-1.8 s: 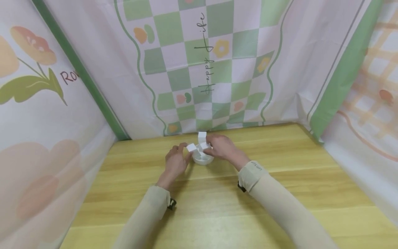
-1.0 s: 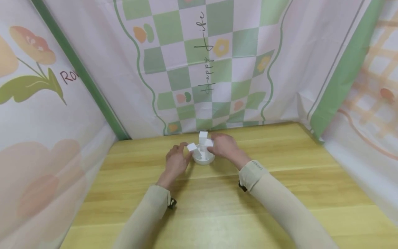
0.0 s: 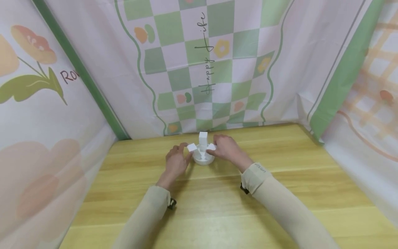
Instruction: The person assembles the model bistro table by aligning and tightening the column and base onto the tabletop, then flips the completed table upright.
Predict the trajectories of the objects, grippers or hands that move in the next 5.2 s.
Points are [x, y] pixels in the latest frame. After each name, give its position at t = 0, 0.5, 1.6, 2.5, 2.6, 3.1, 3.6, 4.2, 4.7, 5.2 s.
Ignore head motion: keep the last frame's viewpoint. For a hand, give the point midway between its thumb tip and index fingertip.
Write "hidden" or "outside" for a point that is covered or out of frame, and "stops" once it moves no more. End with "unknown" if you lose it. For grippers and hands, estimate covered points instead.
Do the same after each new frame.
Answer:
white round model tabletop with attached legs: [203, 156] [203, 156] [203, 156] [203, 156] [203, 156] [204, 156] [204, 156] [203, 152] [201, 147] [201, 143]
white rectangular model table leg: [211, 149] [210, 150] [210, 151] [211, 151] [211, 151] [211, 150] [211, 150] [210, 145] [211, 138] [210, 133]
left hand: [198, 148] [198, 148] [198, 148] [201, 155] [201, 156] [202, 155] [202, 155] [202, 152] [200, 148] [200, 145]
right hand: [219, 149] [220, 150] [219, 150] [223, 153] [223, 154] [223, 157] [222, 157] [221, 152] [220, 148] [220, 141]

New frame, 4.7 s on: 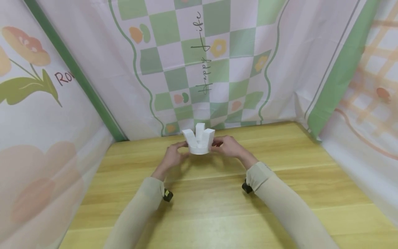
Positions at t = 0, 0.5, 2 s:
right hand: [218, 148] [218, 141] [222, 140]

